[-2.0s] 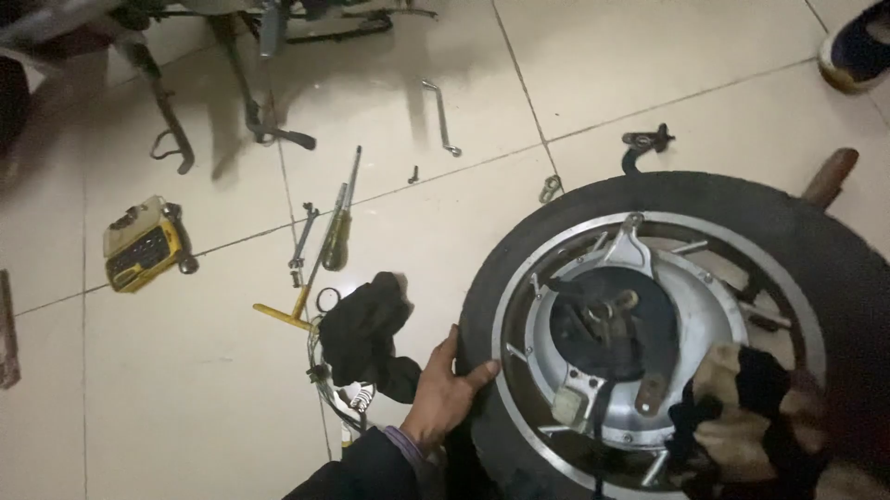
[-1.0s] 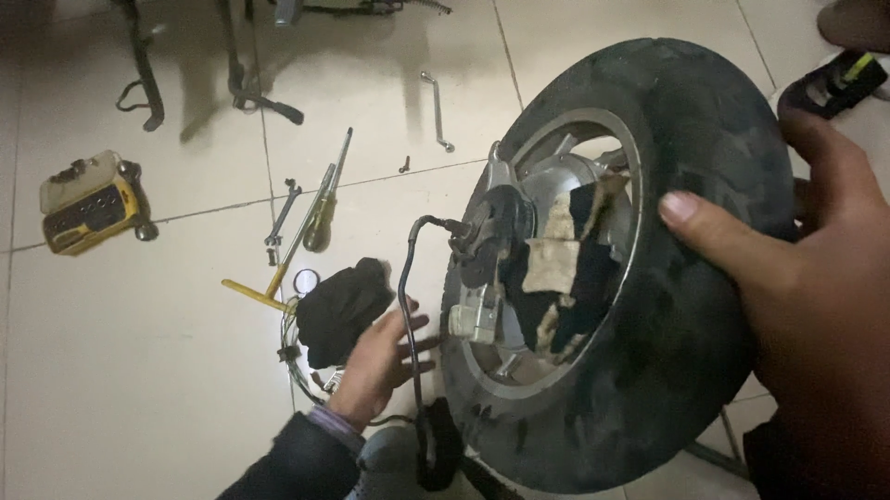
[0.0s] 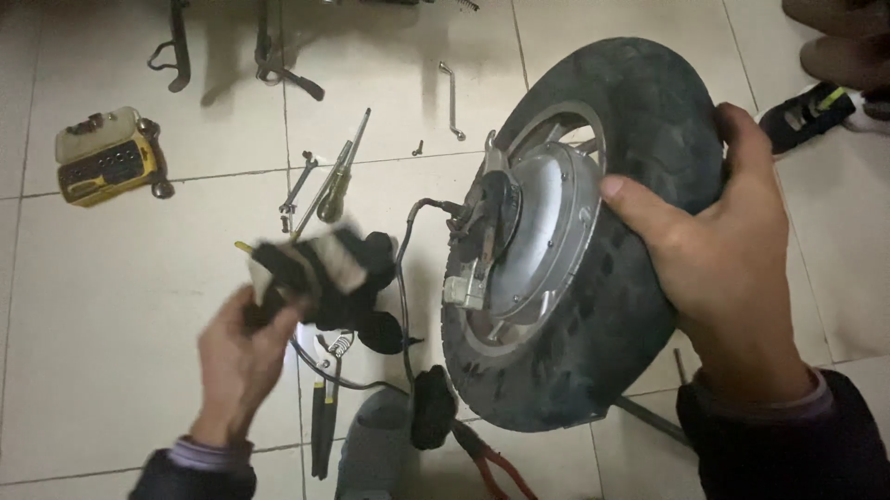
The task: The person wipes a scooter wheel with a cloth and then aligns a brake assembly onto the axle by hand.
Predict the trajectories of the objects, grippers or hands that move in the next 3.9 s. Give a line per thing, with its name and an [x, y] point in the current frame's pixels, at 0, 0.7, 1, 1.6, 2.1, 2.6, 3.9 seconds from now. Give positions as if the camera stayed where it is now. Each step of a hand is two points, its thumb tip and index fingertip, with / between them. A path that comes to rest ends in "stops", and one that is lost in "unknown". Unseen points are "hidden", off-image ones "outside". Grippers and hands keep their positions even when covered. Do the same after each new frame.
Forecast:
scooter wheel with hub motor and cable: [577, 236] [555, 228] [545, 224] [537, 223] [556, 229] [629, 274] [588, 325]
black and beige cloth: [313, 275] [342, 294] [289, 303] [458, 216] [432, 293] [488, 264] [567, 423]
left hand: [298, 300]/[276, 281] [352, 316]/[338, 308] [320, 314]/[305, 305] [486, 233]/[450, 180] [442, 320]/[440, 279] [494, 288]/[486, 248] [580, 447]/[581, 432]
right hand: [608, 174]/[706, 109] [560, 154]/[649, 83] [539, 145]/[608, 71] [517, 145]/[575, 58] [561, 147]/[608, 69] [760, 252]/[808, 221] [577, 470]/[585, 396]

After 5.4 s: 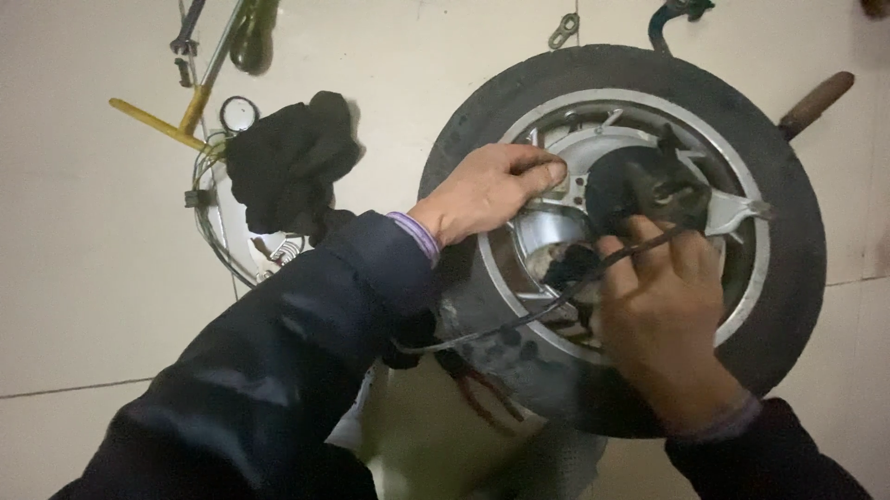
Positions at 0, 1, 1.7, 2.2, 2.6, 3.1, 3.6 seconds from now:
black and beige cloth: [573, 275] [585, 268] [577, 270] [590, 277] [585, 267] [607, 286] [603, 290]
black round brake assembly: [642, 199] [660, 199] [655, 197] [654, 196] [659, 203] stops
left hand: [562, 165]/[565, 165] [593, 181]/[575, 184] [596, 196]/[591, 189] [602, 198]/[591, 203] [593, 201]/[593, 211] [606, 200]/[603, 215] [607, 201]/[603, 212]
right hand: [611, 256]/[606, 247] [612, 238]/[589, 211] [607, 232]/[610, 258] [635, 264]/[634, 280] [628, 226]/[616, 227] [624, 230]/[640, 223] [642, 240]/[644, 252]

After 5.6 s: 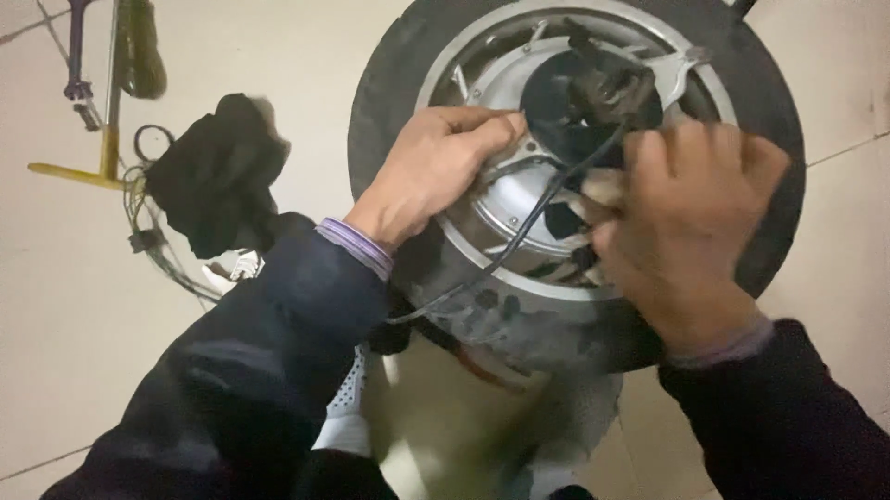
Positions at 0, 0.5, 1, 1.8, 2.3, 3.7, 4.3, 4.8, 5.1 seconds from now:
black and beige cloth: [587, 215] [569, 192] [565, 186] [535, 186] [597, 214] [623, 253] [635, 246] [637, 231] [645, 209]
black round brake assembly: [590, 108] [594, 106] [588, 105] [576, 102] [574, 113] [581, 113] [628, 119] [614, 113] [613, 104]
left hand: [516, 121]/[522, 130] [535, 119]/[538, 145] [527, 122]/[537, 146] [512, 126]/[522, 142] [507, 139]/[510, 130] [555, 123]/[528, 82] [596, 134]/[578, 66] [572, 134]/[558, 67] [568, 138]/[554, 61]
right hand: [625, 197]/[641, 174] [564, 159]/[641, 145] [544, 161]/[607, 124] [458, 175]/[590, 144] [602, 187]/[648, 126] [692, 258]/[682, 186] [649, 220]/[720, 171] [665, 227]/[715, 212] [620, 200]/[708, 137]

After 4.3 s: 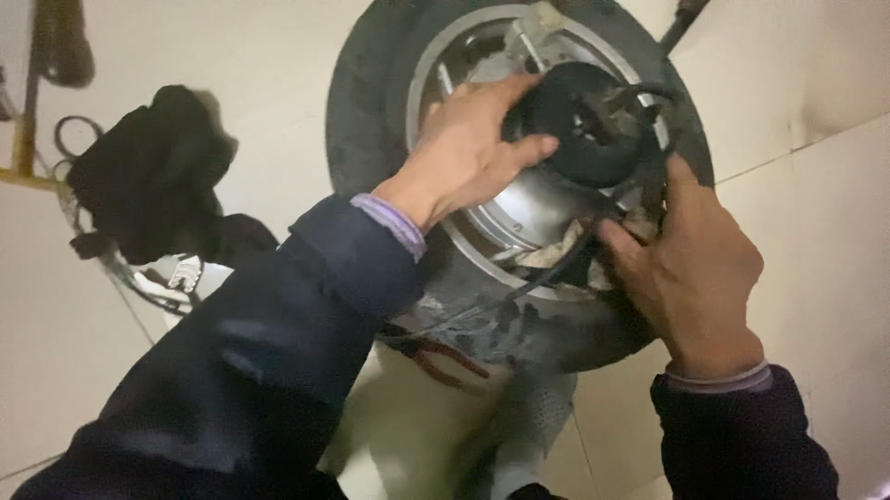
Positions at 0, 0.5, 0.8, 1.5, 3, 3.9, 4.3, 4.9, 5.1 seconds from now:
black and beige cloth: [591, 247] [592, 233] [600, 211] [653, 239] [621, 222] [563, 232] [571, 213] [551, 244] [528, 204]
black round brake assembly: [584, 125] [570, 119] [569, 110] [573, 116] [599, 122] [586, 125] [573, 125] [563, 118] [565, 110]
left hand: [554, 138]/[537, 72] [532, 138]/[519, 72] [529, 141]/[514, 66] [533, 132]/[515, 63] [588, 177]/[566, 61] [510, 92]/outside [494, 69]/outside [490, 172]/[467, 129] [511, 212]/[478, 183]
right hand: [603, 222]/[666, 177] [618, 228]/[662, 215] [577, 202]/[655, 145] [683, 218]/[701, 216] [620, 180]/[640, 196] [580, 193]/[591, 209] [578, 193]/[580, 188] [557, 221]/[590, 210] [544, 186]/[534, 169]

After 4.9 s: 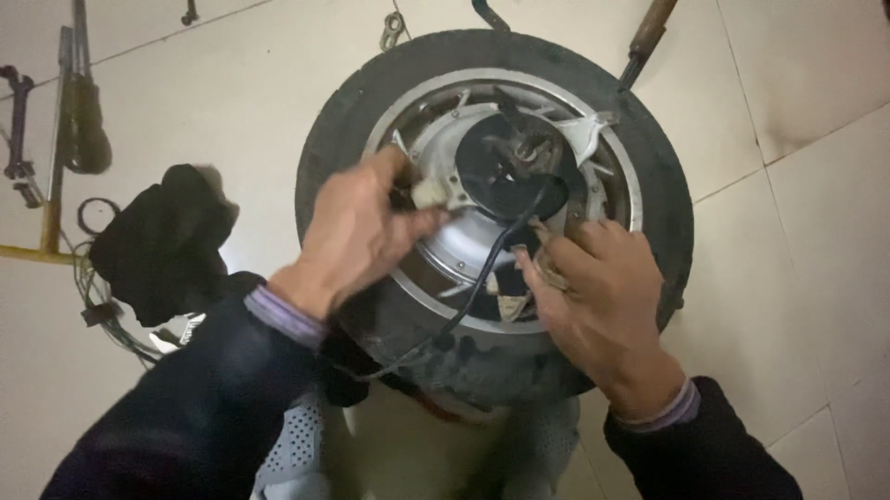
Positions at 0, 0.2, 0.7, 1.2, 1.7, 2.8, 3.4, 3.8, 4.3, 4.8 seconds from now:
black and beige cloth: [521, 278] [492, 244] [518, 278] [573, 289] [565, 276] [600, 254] [626, 254] [638, 250] [627, 245] [600, 259]
black round brake assembly: [512, 167] [513, 159] [523, 162] [548, 166] [536, 162] [538, 173] [536, 173] [555, 161] stops
left hand: [451, 219]/[427, 184] [475, 253]/[442, 229] [503, 262]/[470, 234] [491, 184]/[475, 110] [487, 194]/[513, 119] [462, 181]/[536, 67] [483, 140]/[518, 73] [513, 202]/[487, 165] [588, 274]/[541, 294] [538, 245]/[520, 257]
right hand: [525, 255]/[553, 244] [507, 225]/[497, 211] [538, 256]/[534, 222] [548, 291]/[600, 225] [531, 277]/[583, 229] [544, 278]/[610, 221] [546, 276]/[611, 219] [567, 275]/[616, 216] [557, 280]/[612, 214] [579, 285]/[627, 215]

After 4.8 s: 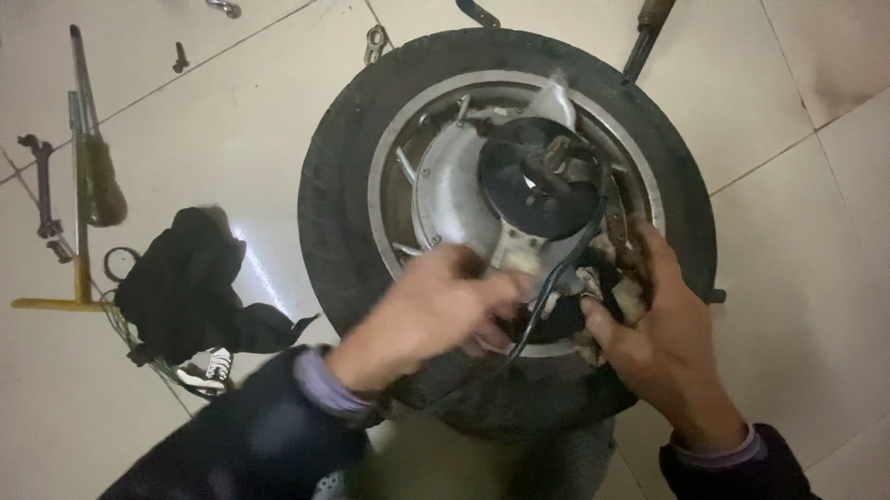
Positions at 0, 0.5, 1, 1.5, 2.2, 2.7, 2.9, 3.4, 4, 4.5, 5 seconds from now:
scooter wheel with hub motor and cable: [509, 225] [509, 225] [509, 225] [509, 225] [520, 225] [559, 113] [518, 56] outside outside outside [214, 32]
black and beige cloth: [584, 299] [678, 286] [775, 289] hidden hidden [642, 350] stops
black round brake assembly: [540, 178] [543, 175] [541, 172] [573, 168] hidden hidden hidden hidden hidden hidden hidden
left hand: [527, 275]/[515, 283] [457, 142]/[436, 123] [487, 200]/[446, 90] [452, 184]/[431, 138] [376, 238]/[303, 235] [384, 246]/[415, 261] [401, 242]/[446, 263] outside outside outside outside
right hand: [585, 306]/[636, 223] [704, 261]/[688, 258] [775, 349]/[841, 287] [778, 267]/[768, 269] [619, 368]/[645, 314] [732, 104]/[736, 77] outside unknown

